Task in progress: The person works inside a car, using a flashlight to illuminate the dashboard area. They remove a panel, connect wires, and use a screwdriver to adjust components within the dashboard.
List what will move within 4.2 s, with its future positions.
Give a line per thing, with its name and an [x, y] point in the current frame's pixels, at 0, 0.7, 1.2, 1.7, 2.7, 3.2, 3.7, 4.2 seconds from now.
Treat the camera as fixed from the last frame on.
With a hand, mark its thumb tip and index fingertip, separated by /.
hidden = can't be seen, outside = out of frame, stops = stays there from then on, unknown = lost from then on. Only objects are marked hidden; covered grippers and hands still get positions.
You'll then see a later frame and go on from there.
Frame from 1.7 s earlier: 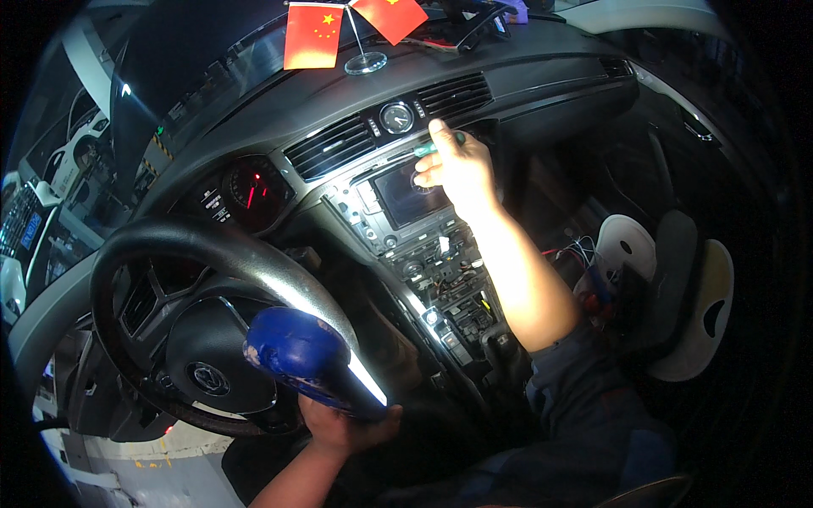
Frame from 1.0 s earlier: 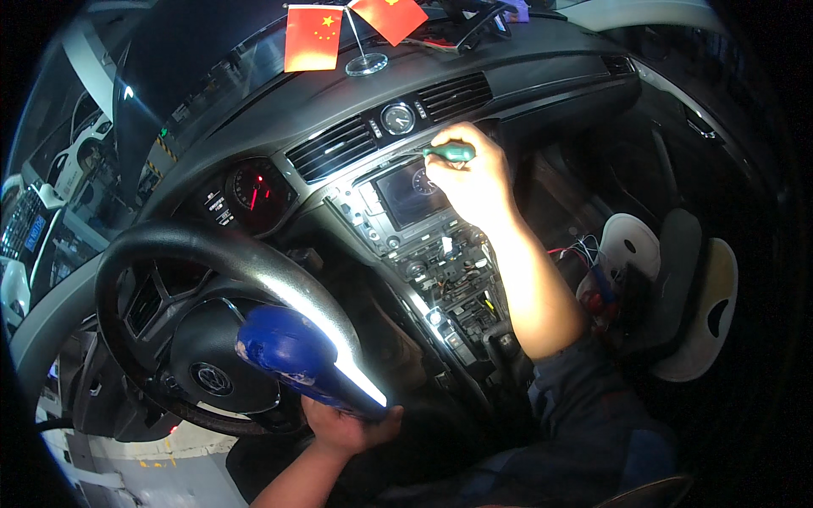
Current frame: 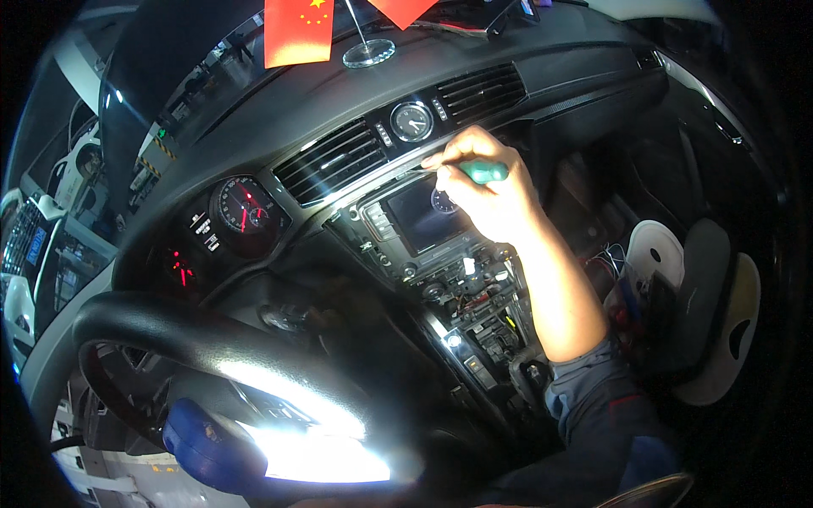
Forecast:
blue LED work light: [269, 455] [280, 457] [284, 457] [286, 459] stops
left hand: [416, 466]/[392, 449] [417, 463]/[389, 450] [416, 464]/[386, 455] [415, 465]/[384, 459] [418, 468]/[381, 468] [424, 475]/[385, 457] [415, 464]/[382, 445] [412, 461]/[381, 448]

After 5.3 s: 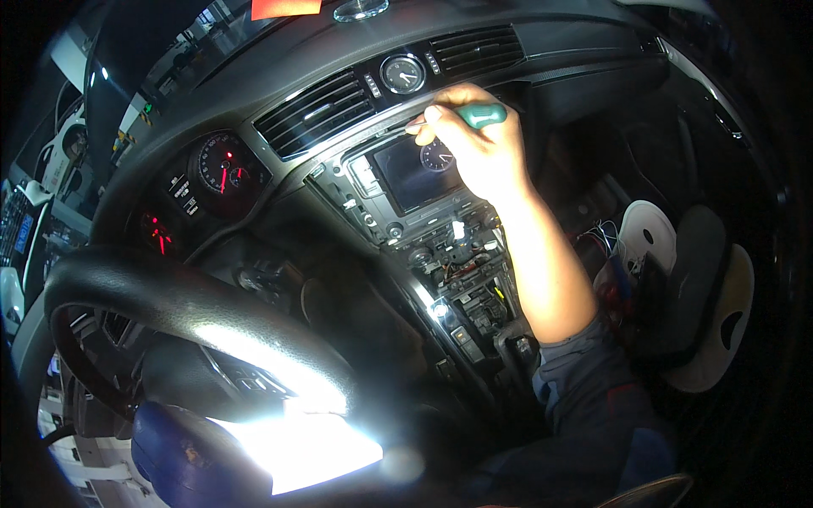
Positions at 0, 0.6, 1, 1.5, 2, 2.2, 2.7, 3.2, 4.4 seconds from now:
blue LED work light: [252, 461] [254, 462] [266, 453] [265, 453] [265, 453] [268, 449] stops
small green-handled screwdriver: [457, 117] [461, 120] [441, 120] [447, 120] [449, 115] [446, 115] stops
left hand: [401, 447]/[383, 418] [401, 443]/[385, 414] [401, 441]/[386, 413] [400, 440]/[387, 411] [399, 440]/[389, 412] [400, 439]/[389, 410] [399, 437]/[391, 411] [399, 439]/[394, 413] [397, 444]/[404, 427]
right hand: [424, 117]/[427, 112] [423, 128]/[431, 122] [425, 138]/[424, 124] [435, 138]/[434, 124] [446, 137]/[431, 123] [445, 136]/[428, 123] [439, 135]/[422, 117] [438, 125]/[420, 111] [432, 123]/[425, 114]

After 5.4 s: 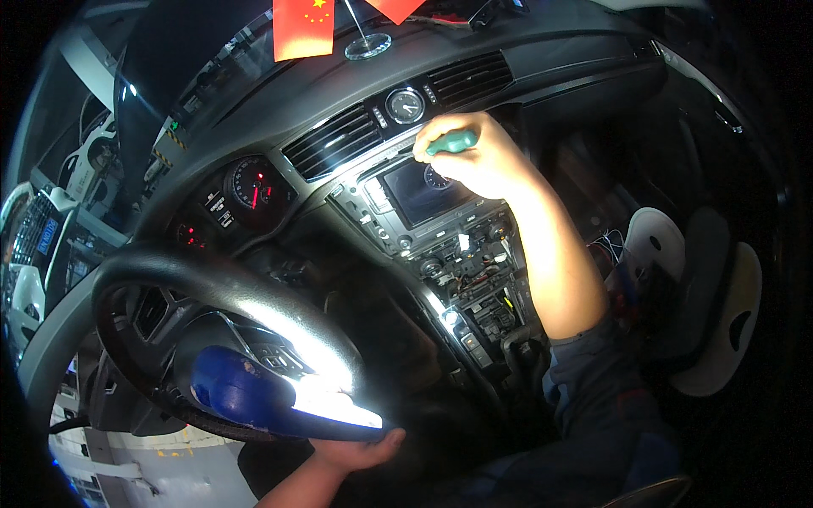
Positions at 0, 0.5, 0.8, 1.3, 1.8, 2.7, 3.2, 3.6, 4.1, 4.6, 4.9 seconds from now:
blue LED work light: [287, 401] [289, 403] [291, 405] [295, 402] [297, 400] [239, 287] [359, 172] [355, 223] [355, 273] [365, 420] [391, 362]
small green-handled screwdriver: [437, 146] [438, 165] [438, 165] [441, 159] [439, 151] [431, 144] [433, 149] [431, 145] [519, 141] hidden hidden
left hand: [404, 434]/[356, 385] [405, 433]/[357, 387] [405, 433]/[364, 386] [406, 436]/[362, 387] [405, 432]/[359, 384] [411, 372]/[374, 339] [413, 194]/[389, 187] [402, 216]/[386, 217] [432, 343]/[394, 316] outside/[416, 454] [397, 475]/[392, 412]
right hand: [429, 164]/[421, 153] [434, 175]/[423, 167] [435, 177]/[426, 167] [436, 170]/[428, 160] [433, 162]/[422, 149] [422, 156]/[420, 148] [419, 161]/[415, 154] [413, 158]/[409, 158] [491, 153]/[482, 133] [418, 474]/[404, 444] [604, 341]/[607, 323]

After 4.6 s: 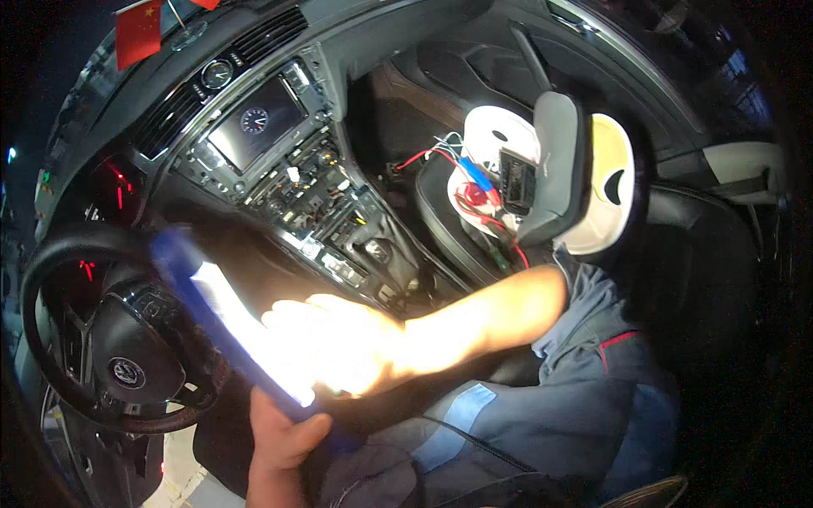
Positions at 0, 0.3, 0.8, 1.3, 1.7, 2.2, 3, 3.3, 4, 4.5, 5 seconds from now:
blue LED work light: [239, 337] [246, 282] [228, 308] [232, 350] [215, 354] [257, 158] [133, 118] [140, 111] [180, 106] [179, 109] [218, 237]
long green-handled flathead screwdriver: hidden hidden [510, 269] [470, 207] [366, 81] [377, 55] [324, 71] [303, 74] [348, 81] [346, 78] [372, 74]
left hand: [325, 414]/[302, 361] [297, 390]/[266, 330] [307, 399]/[256, 340] [312, 389]/[259, 356] [323, 360]/[278, 341] [202, 266]/[174, 182] [113, 133]/[136, 94] [119, 125]/[140, 86] [152, 136]/[168, 81] [154, 137]/[167, 82] [166, 260]/[140, 159]
right hand: [309, 379]/[275, 345] [451, 218]/[452, 204] [499, 246]/[500, 241] [504, 258]/[508, 244] [415, 112]/[386, 92] [371, 73]/[346, 113] [342, 106]/[335, 99] [335, 97]/[344, 81] [385, 72]/[399, 65] [387, 72]/[388, 67] [403, 69]/[409, 63]

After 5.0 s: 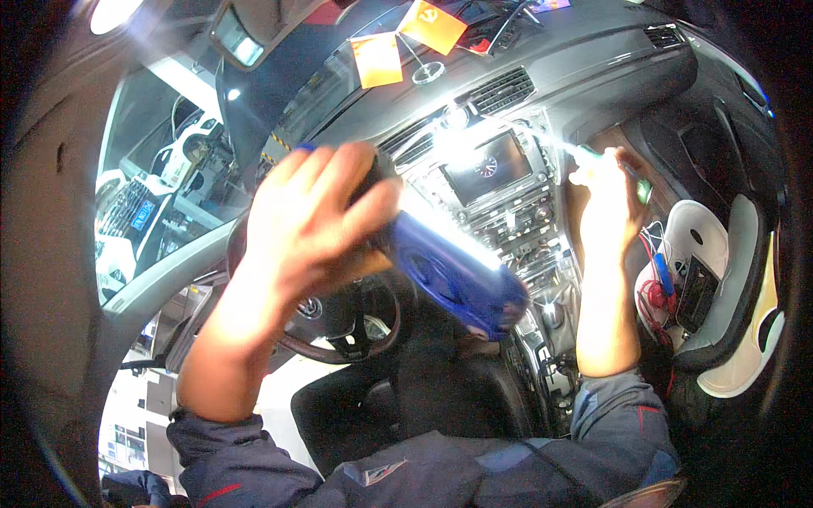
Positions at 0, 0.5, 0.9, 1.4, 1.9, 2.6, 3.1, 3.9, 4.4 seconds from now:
blue LED work light: [426, 254] [361, 291] [375, 276] [376, 281] [381, 289] [346, 180] [384, 207] [391, 212] hidden
small green-handled screwdriver: hidden [337, 223] [345, 229] [348, 229] [364, 241] [280, 134] [354, 164] [360, 164] hidden
long green-handled flathead screwdriver: [582, 155] [554, 155] [545, 163] [543, 165] [541, 166] [541, 155] [528, 165] [506, 157] [516, 145]
left hand: [381, 251]/[384, 183] [344, 286]/[348, 246] [364, 290]/[356, 249] [359, 293]/[360, 249] [366, 299]/[372, 261] [333, 221]/[317, 160] [403, 228]/[368, 184] [409, 230]/[374, 189] unknown
right hand: [607, 157]/[613, 150] [585, 161]/[591, 151] [576, 164]/[581, 156] [574, 164]/[579, 158] [574, 165]/[576, 159] [547, 157]/[549, 144] [534, 165]/[534, 152] [499, 156]/[503, 149] [513, 138]/[511, 142]

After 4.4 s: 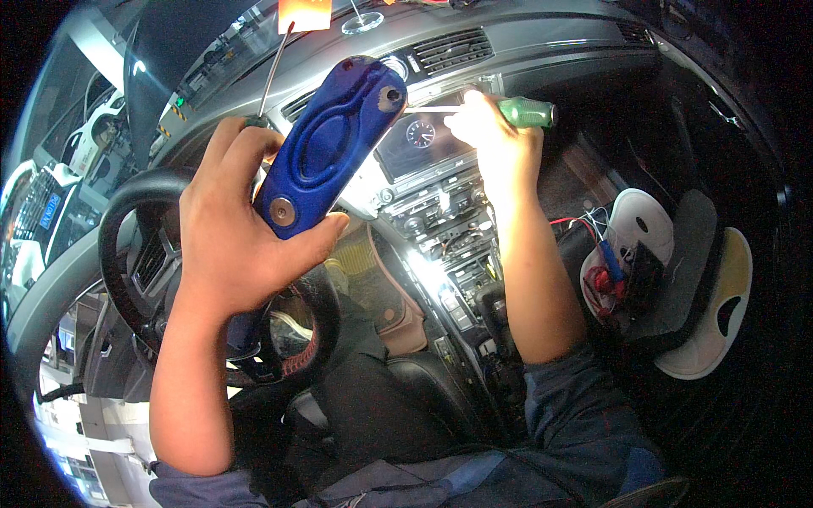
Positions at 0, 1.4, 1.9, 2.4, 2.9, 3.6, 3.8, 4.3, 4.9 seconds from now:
long green-handled flathead screwdriver: [467, 109] [471, 86] [475, 103] [465, 103] [461, 110] [451, 107] [447, 104] [431, 103] [423, 164]
right hand: [466, 101]/[461, 106] [466, 77]/[465, 74] [482, 89]/[471, 95] [465, 95]/[459, 90] [449, 104]/[447, 101] [437, 102]/[435, 102] [430, 101]/[430, 101] [399, 116]/[404, 104] [390, 169]/[403, 142]

